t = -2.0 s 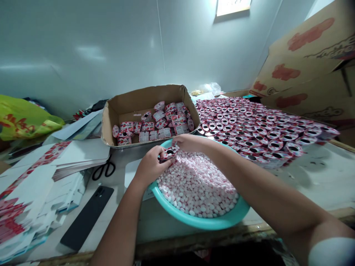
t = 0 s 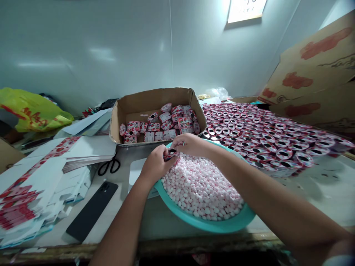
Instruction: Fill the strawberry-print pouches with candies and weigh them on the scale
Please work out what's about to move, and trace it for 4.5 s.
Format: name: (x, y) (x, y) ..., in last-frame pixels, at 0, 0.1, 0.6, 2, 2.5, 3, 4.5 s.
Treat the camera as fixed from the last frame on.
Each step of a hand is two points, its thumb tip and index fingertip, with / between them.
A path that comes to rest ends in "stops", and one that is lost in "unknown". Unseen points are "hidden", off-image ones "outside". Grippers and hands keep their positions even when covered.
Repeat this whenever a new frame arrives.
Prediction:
strawberry-print pouch: (171, 155) (171, 155) (172, 154) (171, 154) (171, 155) (168, 147) (165, 149)
left hand: (176, 156)/(165, 158) (176, 156)/(166, 155) (175, 157)/(168, 151) (177, 158)/(167, 150) (178, 158)/(168, 147) (170, 151)/(166, 146) (167, 151)/(164, 144)
right hand: (178, 147)/(172, 150) (178, 147)/(172, 150) (175, 143)/(170, 141) (172, 152)/(172, 148) (173, 145)/(173, 143) (171, 139)/(172, 138) (169, 142)/(170, 145)

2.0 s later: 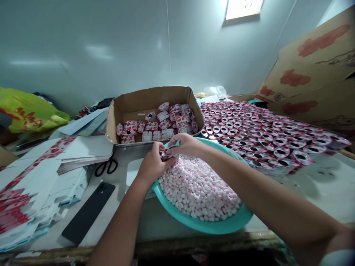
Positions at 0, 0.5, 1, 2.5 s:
strawberry-print pouch: (169, 154) (168, 155) (165, 148) (163, 150)
left hand: (175, 159)/(164, 150) (175, 159)/(166, 148) (167, 152)/(163, 147) (164, 151)/(161, 145)
right hand: (169, 153)/(170, 148) (171, 146)/(171, 143) (168, 140)/(169, 139) (167, 143)/(167, 146)

